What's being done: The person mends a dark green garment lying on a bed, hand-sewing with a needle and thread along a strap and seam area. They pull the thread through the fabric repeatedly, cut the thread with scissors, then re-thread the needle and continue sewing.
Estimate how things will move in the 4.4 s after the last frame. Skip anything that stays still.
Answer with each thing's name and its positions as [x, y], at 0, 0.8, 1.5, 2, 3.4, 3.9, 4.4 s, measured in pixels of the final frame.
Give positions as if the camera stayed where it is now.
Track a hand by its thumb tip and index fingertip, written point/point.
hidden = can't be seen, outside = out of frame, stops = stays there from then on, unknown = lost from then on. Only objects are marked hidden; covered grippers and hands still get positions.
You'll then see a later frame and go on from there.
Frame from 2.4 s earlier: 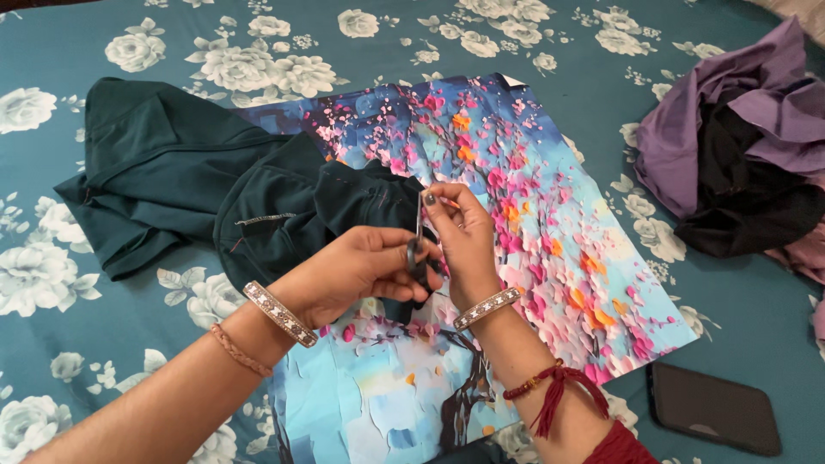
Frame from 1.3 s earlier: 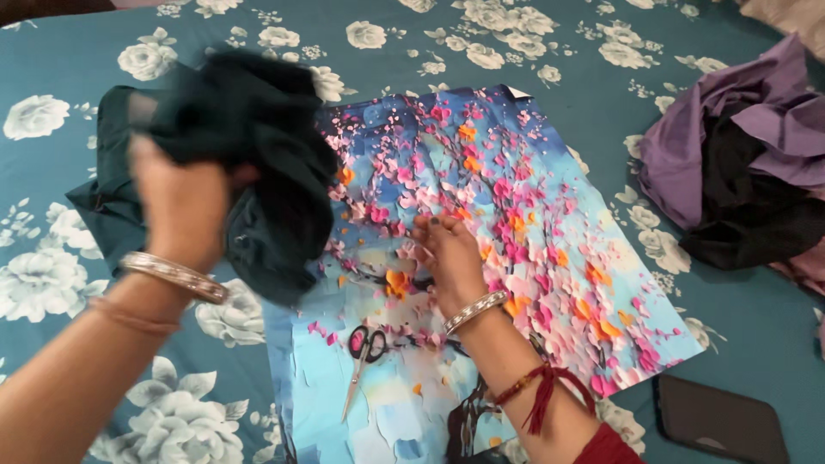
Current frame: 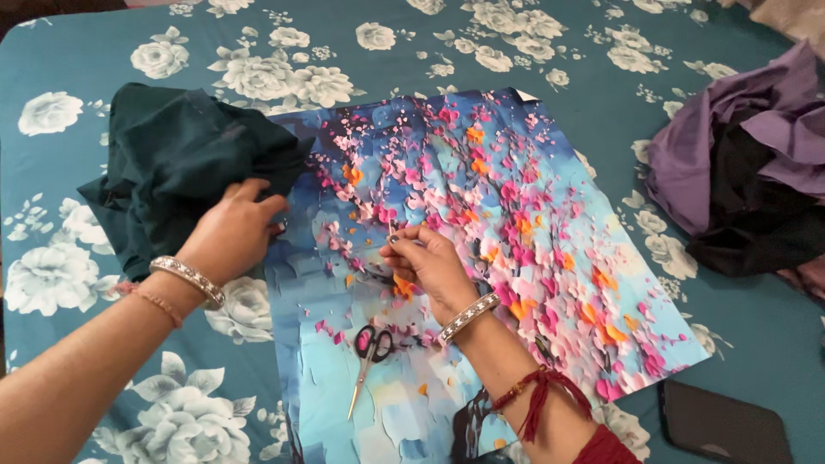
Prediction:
maroon thread spool: hidden hidden [413, 240] [490, 234] [547, 250] stops
sewing needle with pink thread: [392, 237] [375, 248] [362, 223] [352, 236] [314, 213] [351, 218] [361, 225]
left hand: [273, 230]/[281, 209] [370, 246]/[366, 252] [362, 219]/[371, 230] [342, 243]/[358, 250] [303, 212]/[311, 221] [341, 219]/[346, 228] [343, 227]/[351, 237]
right hand: [398, 239]/[395, 242] [378, 264]/[372, 266] [433, 234]/[409, 230] [502, 210]/[488, 212] [508, 230]/[508, 230] [441, 222]/[435, 217] [432, 224]/[421, 229]

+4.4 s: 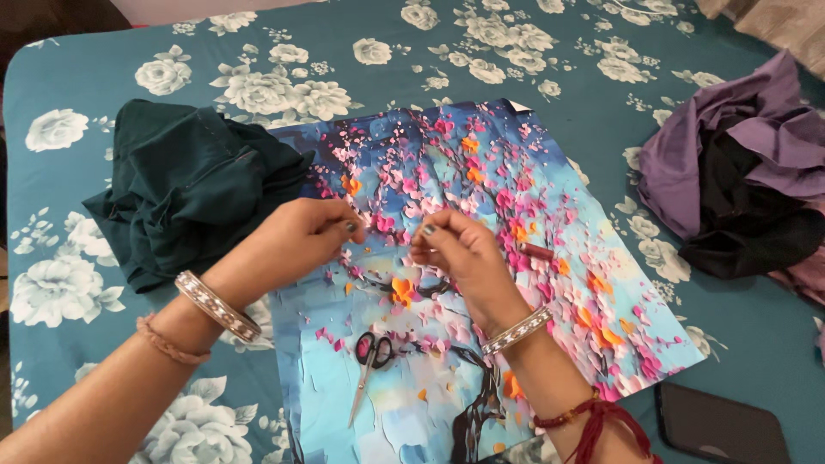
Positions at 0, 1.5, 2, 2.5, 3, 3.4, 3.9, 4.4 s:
sewing needle with pink thread: [363, 229] [393, 245] [377, 232] [390, 236] [393, 238] [399, 239] [409, 223] [412, 221]
left hand: [346, 231]/[354, 241] [372, 231]/[379, 234] [363, 223]/[373, 225] [373, 235]/[380, 233] [385, 237]/[390, 239] [393, 242]/[396, 235] [394, 217]/[397, 212] [391, 220]/[399, 216]
right hand: [433, 227]/[423, 232] [398, 270]/[403, 274] [391, 276]/[396, 281] [407, 265]/[401, 264] [400, 263]/[396, 263] [403, 254]/[398, 240] [420, 233]/[415, 223] [428, 225]/[426, 210]

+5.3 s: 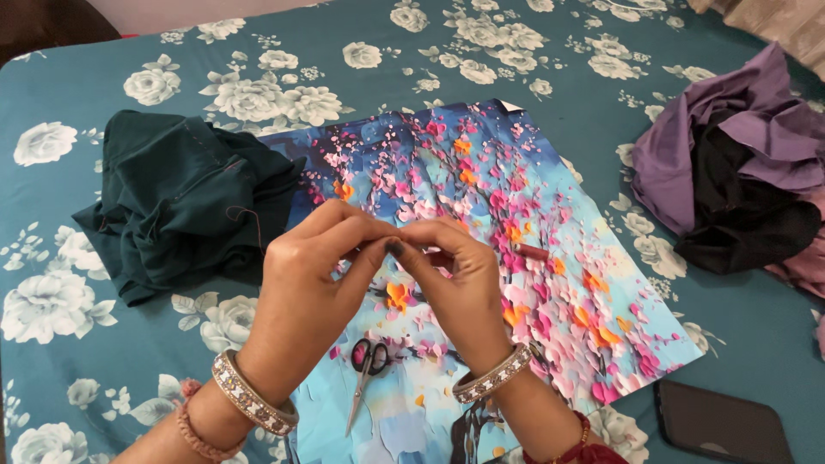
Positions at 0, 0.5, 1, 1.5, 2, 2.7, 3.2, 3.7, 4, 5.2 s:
sewing needle with pink thread: [394, 238] [389, 242] [389, 244] [370, 240] [388, 236] [386, 251] [398, 247] [399, 242] [394, 237] [392, 240]
left hand: [384, 241]/[392, 232] [377, 248]/[384, 247] [378, 242]/[381, 239] [356, 224]/[355, 221] [369, 238]/[384, 241] [374, 256]/[389, 262] [386, 262]/[393, 247] [388, 252]/[396, 253] [379, 243]/[386, 239] [383, 244]/[378, 236]
right hand: [396, 246]/[394, 237] [400, 249]/[412, 221] [387, 256]/[423, 194] [382, 263]/[401, 250] [406, 244]/[398, 232] [400, 255]/[398, 250] [405, 242]/[405, 241] [409, 240]/[411, 237] [410, 240]/[404, 234] [400, 252]/[391, 241]

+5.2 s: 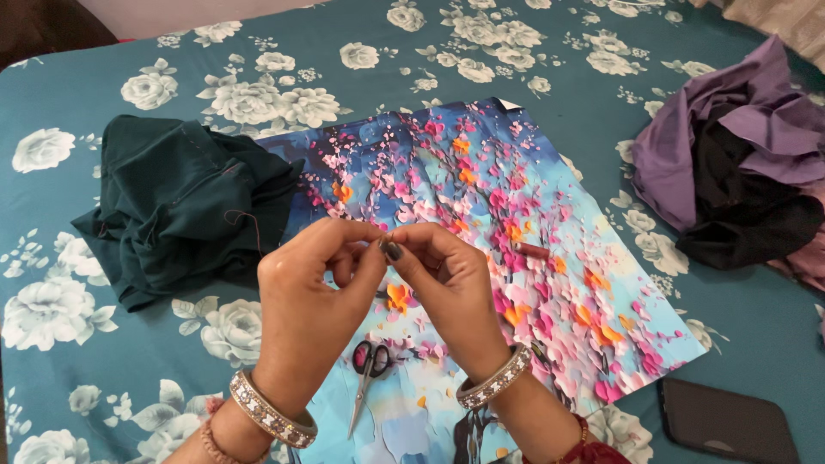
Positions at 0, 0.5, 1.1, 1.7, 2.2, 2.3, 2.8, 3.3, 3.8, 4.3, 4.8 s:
sewing needle with pink thread: [387, 240] [387, 239] [389, 238] [386, 239] [389, 239] [388, 237] [388, 241] [398, 241] [406, 247] [403, 246] [413, 262]
left hand: [377, 245]/[372, 236] [383, 247]/[375, 241] [384, 250]/[376, 242] [382, 248]/[374, 242] [379, 247]/[377, 234] [374, 243]/[375, 233] [376, 245]/[387, 247] [380, 246]/[395, 251] [387, 257]/[407, 254] [382, 259]/[404, 259] [392, 285]/[419, 274]
right hand: [395, 252]/[387, 241] [394, 253]/[390, 239] [395, 252]/[391, 239] [395, 255]/[391, 240] [393, 253]/[389, 242] [400, 249]/[396, 237] [405, 248]/[396, 233] [409, 246]/[411, 231] [413, 246]/[414, 237] [416, 237]/[408, 239] [419, 233]/[413, 232]

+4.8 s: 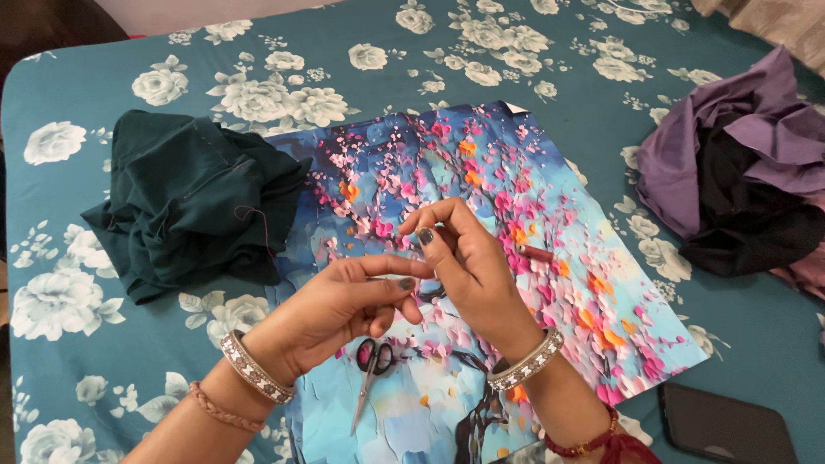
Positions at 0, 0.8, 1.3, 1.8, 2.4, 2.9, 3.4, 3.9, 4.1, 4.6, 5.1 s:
small black-handled scissors: [369, 375] [369, 375] [369, 375] [369, 375] [369, 375] [369, 375] [369, 375] [369, 375] [369, 375] [366, 388] [368, 358]
sewing needle with pink thread: [420, 262] [368, 222] [303, 191] [236, 204] [210, 189] [212, 158] [356, 192] [279, 191] [285, 199] hidden hidden
left hand: [398, 284]/[425, 274] [361, 227]/[378, 209] [291, 183]/[302, 177] [200, 183]/[206, 177] [159, 168]/[163, 159] [210, 152]/[215, 144] [342, 182]/[359, 174] [245, 173]/[253, 169] [271, 184]/[263, 164] [368, 374]/[387, 371] [356, 367]/[380, 350]
right hand: [427, 233]/[421, 231] [396, 284]/[371, 288] [444, 275]/[438, 290] [489, 275]/[488, 288] [496, 279]/[496, 288] [461, 261]/[471, 232] [384, 242]/[361, 250] [435, 270]/[424, 272] [451, 261]/[445, 265] [438, 281]/[433, 286] [441, 269]/[434, 263]

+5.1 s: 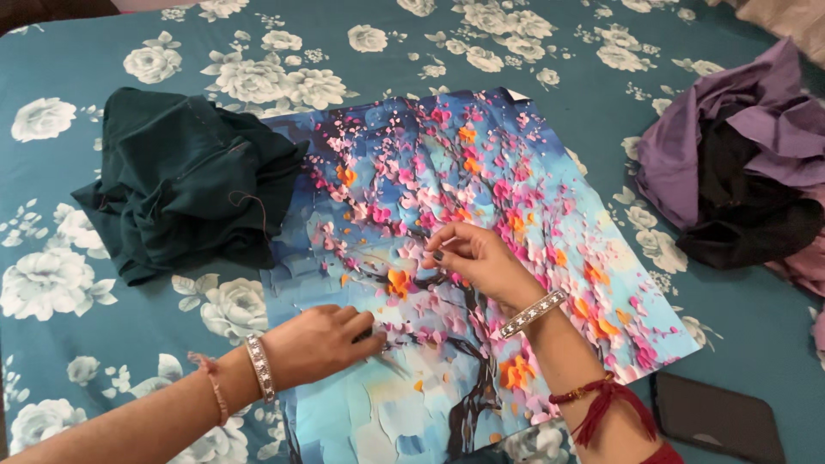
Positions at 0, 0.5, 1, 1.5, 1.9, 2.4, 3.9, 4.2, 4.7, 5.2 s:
small black-handled scissors: [363, 343] [381, 294] [372, 252] [402, 254] [379, 225] [310, 179] [393, 280] [389, 289] [399, 284] hidden
left hand: [351, 352]/[376, 336] [361, 318]/[377, 290] [377, 258]/[382, 246] [405, 262]/[398, 239] [392, 251]/[386, 223] [334, 202]/[318, 181] [373, 291]/[401, 281] [372, 297]/[398, 291] [370, 302]/[389, 293] [370, 285]/[374, 287]
right hand: [438, 256]/[432, 250] [437, 255]/[419, 235] [433, 271]/[412, 232] [424, 276]/[402, 228] [427, 275]/[412, 225] [431, 287]/[415, 278] [449, 260]/[431, 225] [443, 265]/[422, 229] [438, 276]/[416, 235] [443, 246]/[461, 191]

